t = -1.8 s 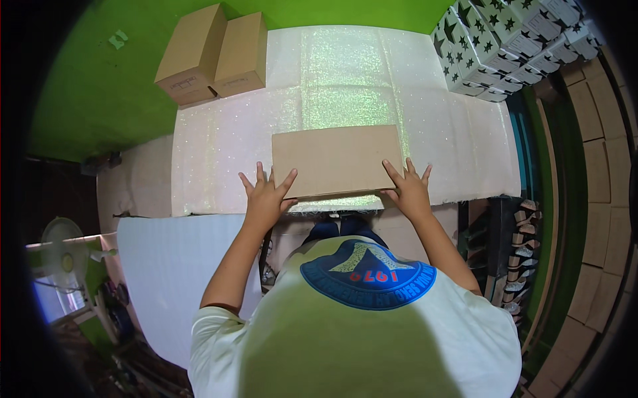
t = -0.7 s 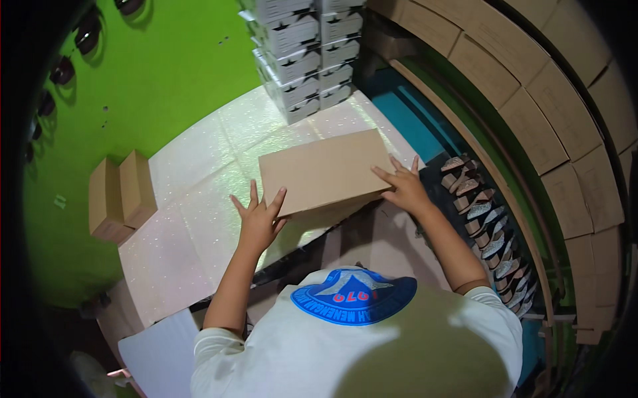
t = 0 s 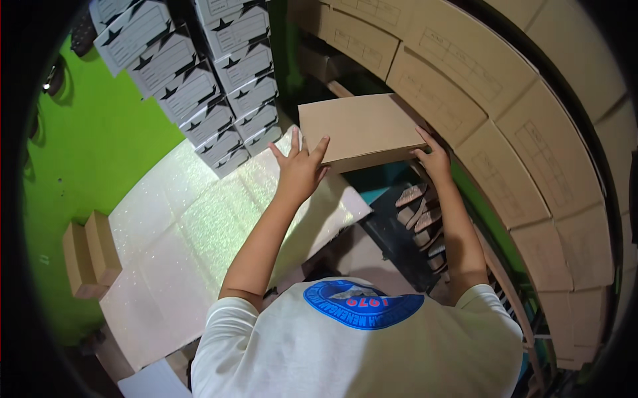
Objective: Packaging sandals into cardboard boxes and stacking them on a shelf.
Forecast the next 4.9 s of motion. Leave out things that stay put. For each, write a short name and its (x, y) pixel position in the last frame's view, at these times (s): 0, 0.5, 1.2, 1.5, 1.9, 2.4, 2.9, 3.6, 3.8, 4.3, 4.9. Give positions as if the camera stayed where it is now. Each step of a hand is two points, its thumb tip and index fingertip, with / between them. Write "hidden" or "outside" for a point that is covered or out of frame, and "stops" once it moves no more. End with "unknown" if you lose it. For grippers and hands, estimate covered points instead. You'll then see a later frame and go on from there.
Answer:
brown cardboard shoebox: (361, 132) (370, 96) (352, 81) (345, 81) (352, 89) (352, 87) (348, 86) (352, 80) stops
left hand: (326, 169)/(329, 136) (369, 120)/(366, 97) (371, 102)/(366, 89) (366, 100)/(361, 86) (352, 77)/(339, 65) (342, 69)/(332, 62) (338, 70)/(329, 58) (330, 187)/(320, 164) (317, 222)/(303, 202) (281, 265)/(268, 251) (134, 290)/(123, 286)
right hand: (415, 153)/(420, 130) (428, 103)/(442, 92) (393, 97)/(404, 84) (383, 99)/(394, 85) (374, 98)/(384, 82) (357, 103)/(364, 80) (356, 100)/(363, 76) (339, 185)/(344, 156) (335, 219)/(337, 190) (296, 248)/(286, 224) (168, 287)/(159, 268)

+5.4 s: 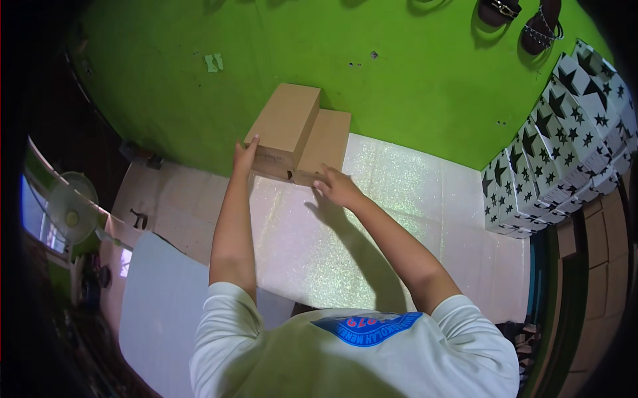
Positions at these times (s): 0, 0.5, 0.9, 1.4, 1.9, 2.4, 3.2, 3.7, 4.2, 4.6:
brown cardboard shoebox: (283, 124) (332, 136) (427, 222) (465, 264) (457, 277) (458, 287) (452, 281) (448, 282) (458, 285) (456, 284)
left hand: (259, 136)/(245, 135) (311, 167)/(301, 157) (408, 255)/(398, 232) (445, 321)/(448, 310) (414, 286)/(407, 269) (424, 299)/(412, 276) (423, 294)/(409, 277) (413, 273)/(406, 270) (418, 280)/(412, 268) (461, 327)/(470, 319)
right hand: (316, 185)/(323, 164) (348, 186)/(358, 172) (433, 270)/(442, 256) (465, 293)/(478, 278) (460, 311)/(454, 301) (478, 305)/(484, 292) (479, 261)/(483, 251) (487, 282)/(483, 279) (494, 292)/(495, 284) (476, 339)/(482, 332)

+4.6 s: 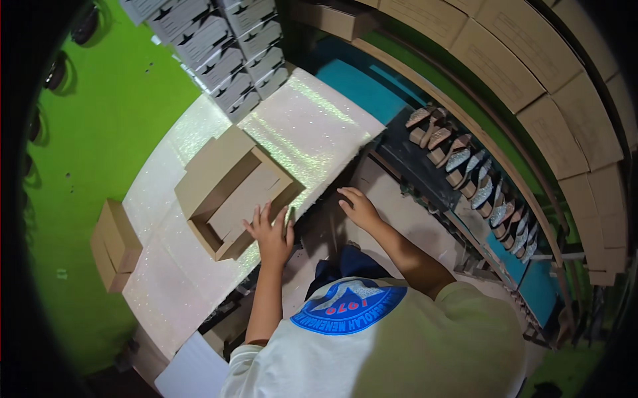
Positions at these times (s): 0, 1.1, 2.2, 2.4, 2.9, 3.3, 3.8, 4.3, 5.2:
pair of silver glitter heeled sandals: (463, 166) (460, 167) (475, 176) (457, 176) (360, 166) (221, 209) (224, 218) stops
left hand: (288, 224)/(285, 209) (407, 184)/(408, 172) (450, 172)/(440, 167) (432, 164)/(419, 160) (319, 182)/(290, 169) (229, 231)/(192, 232) (231, 237)/(194, 234) (228, 242)/(193, 236) (229, 228)/(197, 224)
right hand: (341, 200)/(340, 188) (451, 162)/(471, 164) (473, 178)/(483, 170) (457, 191)/(461, 179) (378, 172)/(363, 138) (242, 195)/(224, 185) (249, 212)/(224, 202) (246, 203)/(227, 174) (228, 168)/(222, 141)

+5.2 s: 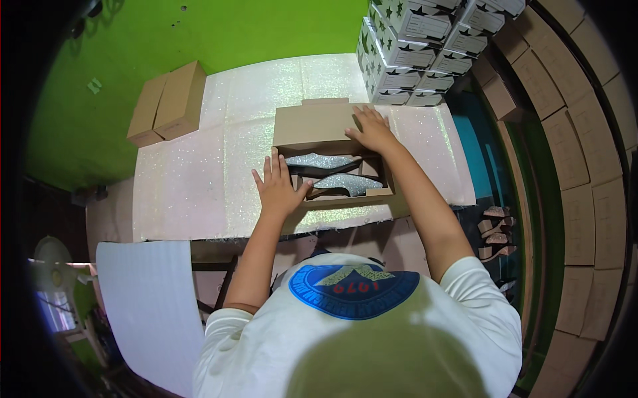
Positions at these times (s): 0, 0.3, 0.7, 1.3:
left hand: (308, 182)/(280, 155) (310, 182)/(281, 157) (285, 174)/(269, 157) (306, 194)/(289, 169)
right hand: (346, 133)/(355, 107) (327, 105)/(335, 89) (346, 99)/(348, 95) (342, 201)/(338, 187)

